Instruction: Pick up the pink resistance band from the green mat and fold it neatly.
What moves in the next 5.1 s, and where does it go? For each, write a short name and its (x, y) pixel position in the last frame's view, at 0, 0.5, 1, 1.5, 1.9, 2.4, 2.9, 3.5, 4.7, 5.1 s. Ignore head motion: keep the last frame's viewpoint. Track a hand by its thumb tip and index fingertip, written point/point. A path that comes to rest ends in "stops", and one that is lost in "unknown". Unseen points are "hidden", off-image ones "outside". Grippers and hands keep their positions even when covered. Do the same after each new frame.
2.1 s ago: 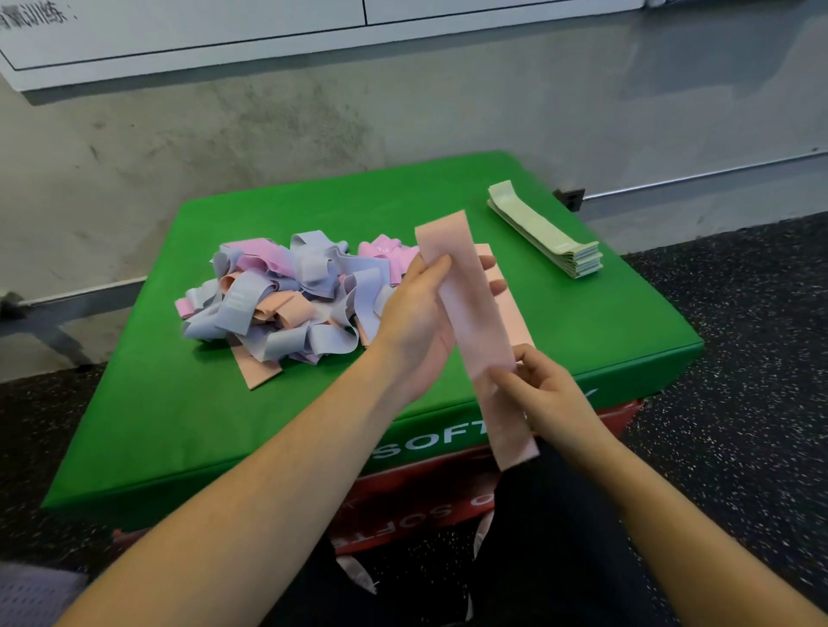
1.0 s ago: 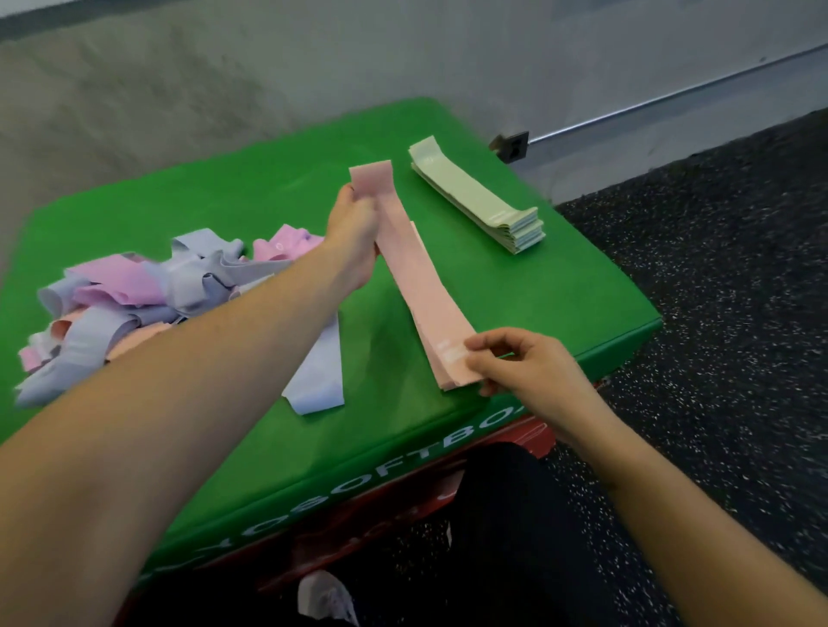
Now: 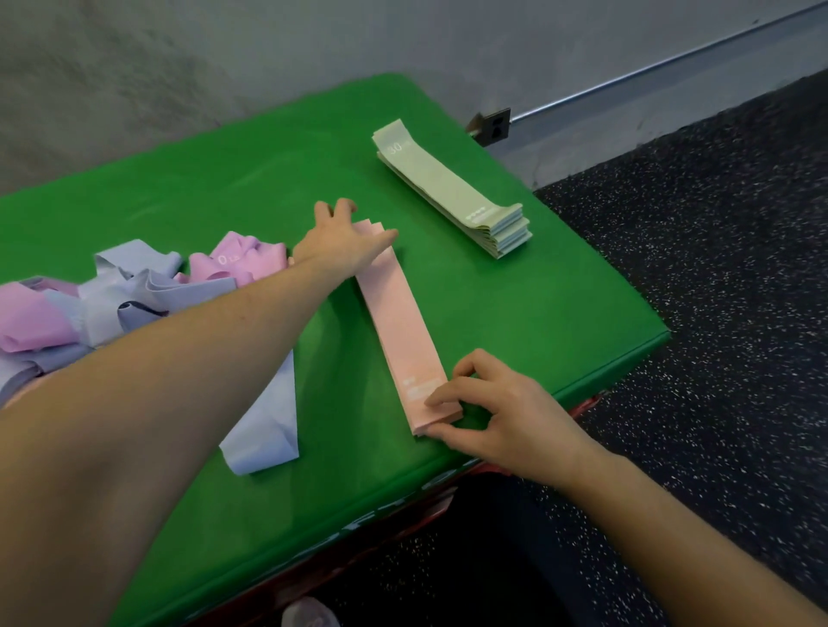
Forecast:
pink resistance band: (404, 330) (400, 331) (371, 321) stops
pink resistance band: (41, 405) (41, 405) (41, 405) (41, 405) (50, 400) (91, 417) (117, 427) (139, 480) (221, 565) outside
left hand: (397, 227)/(352, 204) (388, 228)/(363, 209) (236, 338)/(241, 322) (28, 511)/(22, 475) (30, 460)/outside (74, 459)/(53, 404) (73, 463)/(38, 415) (92, 489)/(70, 418) (186, 528)/(186, 506) (111, 554)/(105, 556)
right hand: (425, 434)/(426, 405) (432, 419)/(425, 389) (355, 433)/(337, 417) (145, 493)/(115, 494) (18, 432)/(54, 383) (122, 423)/(91, 384) (171, 384)/(131, 393) (158, 516)/(202, 490) (168, 497)/(181, 528) (171, 597)/(250, 565)

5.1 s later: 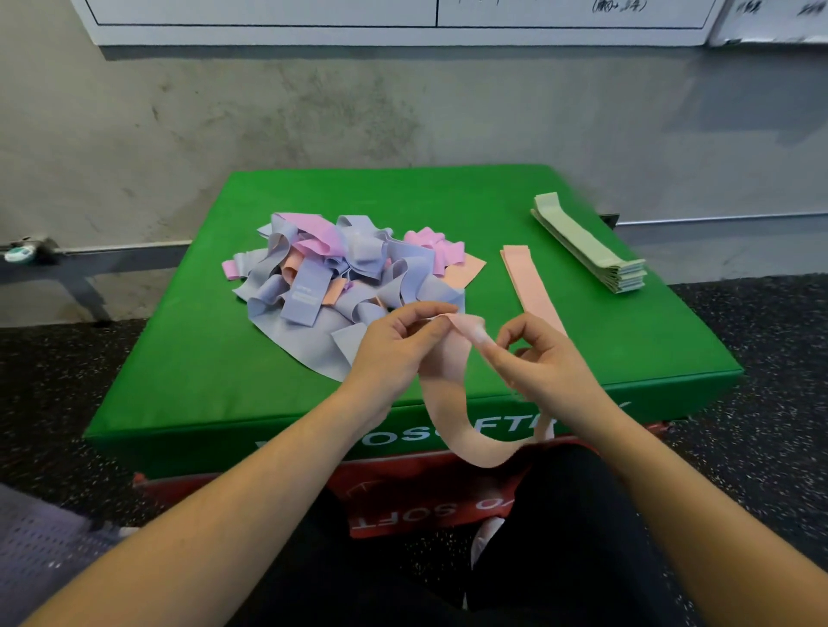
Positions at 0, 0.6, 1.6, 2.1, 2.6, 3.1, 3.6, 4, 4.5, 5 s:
pink resistance band: (448, 394) (454, 385) (480, 398) (501, 382) (539, 343) (549, 297) (544, 293) (544, 308) stops
left hand: (447, 320)/(457, 312) (450, 314)/(469, 300) (461, 331)/(467, 329) (502, 334)/(519, 319) (532, 258)/(548, 246) (523, 228)/(525, 219) (535, 226)/(528, 224) (524, 247)/(523, 240) (519, 246)/(519, 237) (486, 278)/(493, 274)
right hand: (479, 342)/(504, 352) (488, 357)/(495, 355) (497, 342)/(503, 339) (518, 327)/(517, 320) (539, 358)/(533, 355) (578, 341)/(581, 337) (562, 346)/(558, 343) (574, 360)/(561, 357) (570, 361)/(561, 354) (563, 340)/(559, 329)

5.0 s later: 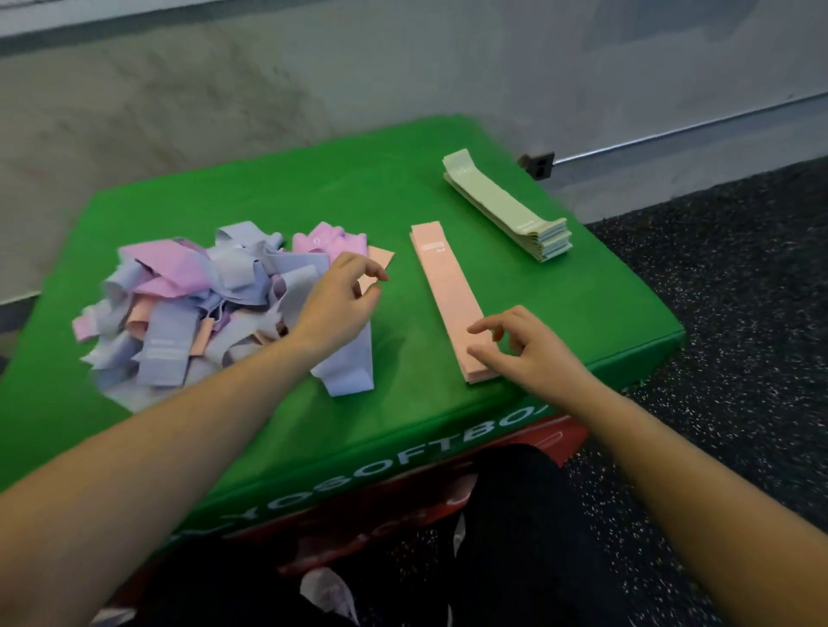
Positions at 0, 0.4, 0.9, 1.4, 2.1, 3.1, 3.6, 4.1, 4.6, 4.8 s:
pink resistance band: (202, 336) (202, 336) (202, 336) (197, 350) (196, 365) (265, 345) (288, 358) (288, 342) (316, 340) (337, 336)
left hand: (379, 283)/(386, 277) (220, 369)/(228, 361) (177, 392)/(174, 363) (179, 390)/(170, 365) (183, 395)/(187, 382) (185, 392)/(191, 380) (229, 339)/(243, 346) (236, 314)/(233, 289) (306, 320)/(274, 278) (316, 316)/(288, 262)
right hand: (471, 348)/(468, 333) (356, 364)/(345, 359) (187, 358)/(176, 356) (190, 349)/(203, 354) (247, 379)/(238, 370) (269, 342)/(253, 337) (270, 333)/(257, 322) (286, 334)/(270, 328) (338, 359)/(313, 357) (323, 352)/(339, 345)

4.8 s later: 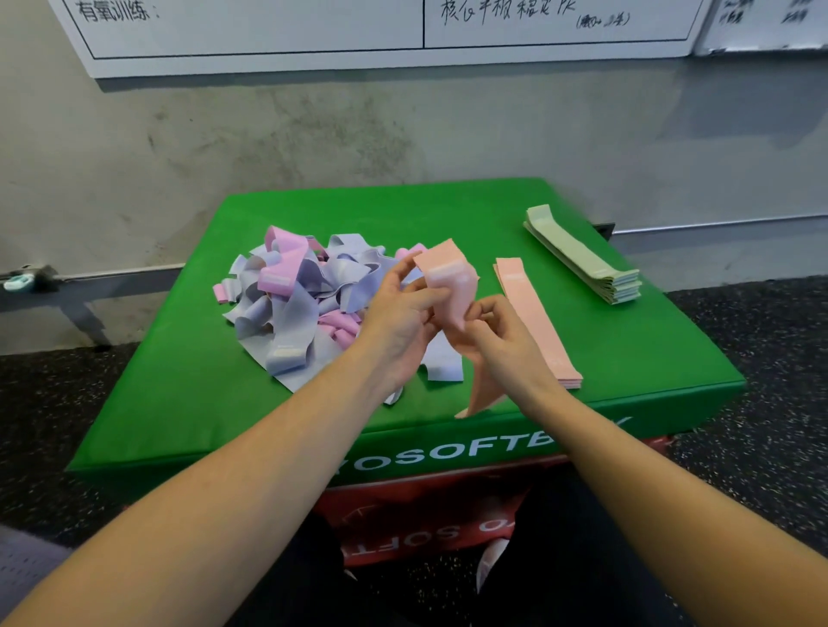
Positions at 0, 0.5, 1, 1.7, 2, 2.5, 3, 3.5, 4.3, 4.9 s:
pink resistance band: (463, 317) (498, 329) (524, 326) (518, 310) (534, 304) (546, 297) (533, 316) (531, 326) (513, 300) (513, 300)
left hand: (451, 298)/(433, 256) (475, 260)/(473, 248) (474, 252)/(467, 248) (468, 238)/(465, 237) (487, 234)/(485, 228) (512, 243)/(510, 235) (505, 252)/(502, 244) (500, 265)/(501, 253) (428, 294)/(437, 290) (285, 352)/(283, 345)
right hand: (461, 322)/(467, 322) (497, 319)/(489, 332) (539, 348)/(537, 337) (575, 374)/(557, 368) (578, 370)/(571, 367) (587, 346)/(577, 339) (564, 376)/(557, 372) (561, 384)/(558, 377) (537, 339)/(534, 336) (376, 335)/(360, 329)

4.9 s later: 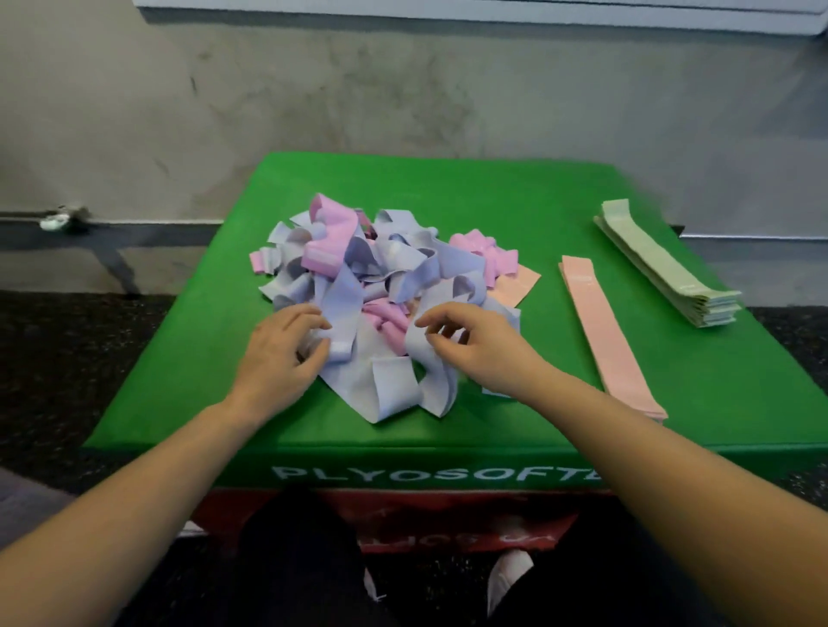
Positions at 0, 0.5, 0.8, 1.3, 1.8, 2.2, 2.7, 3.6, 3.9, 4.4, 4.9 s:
pink resistance band: (411, 308) (411, 308) (405, 304) (401, 304) (429, 301) (436, 312) (430, 292) (464, 282) (494, 274) (523, 326) (535, 339)
left hand: (326, 342)/(324, 332) (401, 328)/(413, 296) (387, 319)/(380, 306) (398, 318)/(384, 309) (396, 322)/(391, 283) (403, 320)/(402, 294) (411, 322)/(417, 263) (396, 321)/(406, 288) (399, 303)/(400, 283) (498, 330)/(492, 303) (440, 285)/(447, 278)
right hand: (433, 337)/(416, 328) (419, 320)/(414, 308) (411, 315)/(416, 320) (414, 291)/(422, 295) (447, 257)/(436, 260) (435, 333)/(450, 284) (445, 281)/(453, 289) (479, 285)/(490, 253) (498, 249)/(504, 247) (522, 298)/(531, 283) (567, 365)/(564, 363)

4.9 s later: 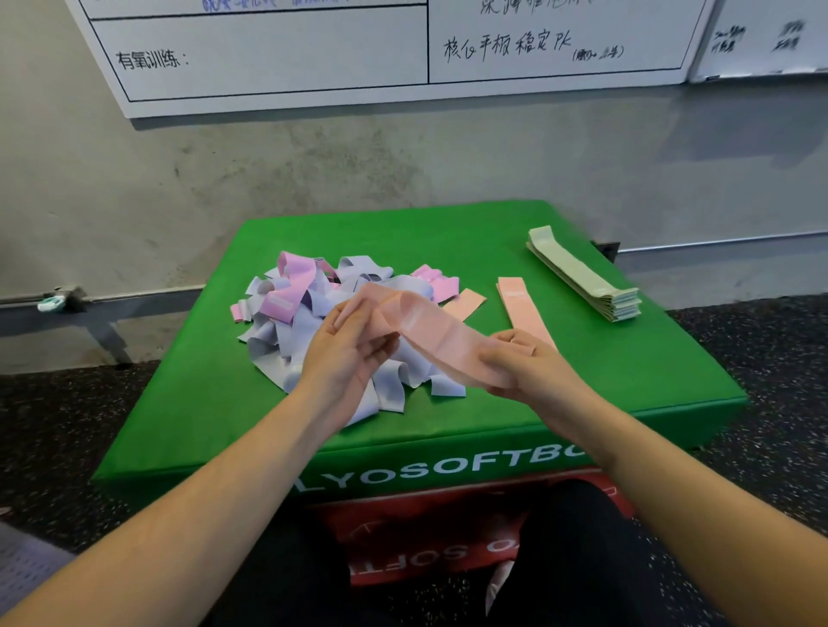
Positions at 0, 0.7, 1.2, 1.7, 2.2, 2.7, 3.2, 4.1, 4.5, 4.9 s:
pink resistance band: (433, 332) (427, 347) (427, 374) (451, 368) (473, 359) (479, 347) (519, 328) (545, 306) (549, 326) (549, 329)
left hand: (371, 305)/(377, 300) (400, 281)/(408, 280) (363, 304)/(363, 309) (426, 351)/(419, 345) (437, 271)/(467, 279) (453, 267)/(475, 264) (473, 250)/(483, 245) (506, 249)/(503, 248) (520, 272)/(519, 268) (514, 276)/(515, 274)
right hand: (477, 355)/(478, 355) (417, 371)/(429, 346) (465, 396)/(459, 393) (473, 316)/(473, 312) (480, 284)/(479, 274) (486, 314)/(507, 281) (518, 358)/(523, 342) (569, 355)/(558, 342) (558, 380)/(556, 374) (565, 374)/(558, 377)

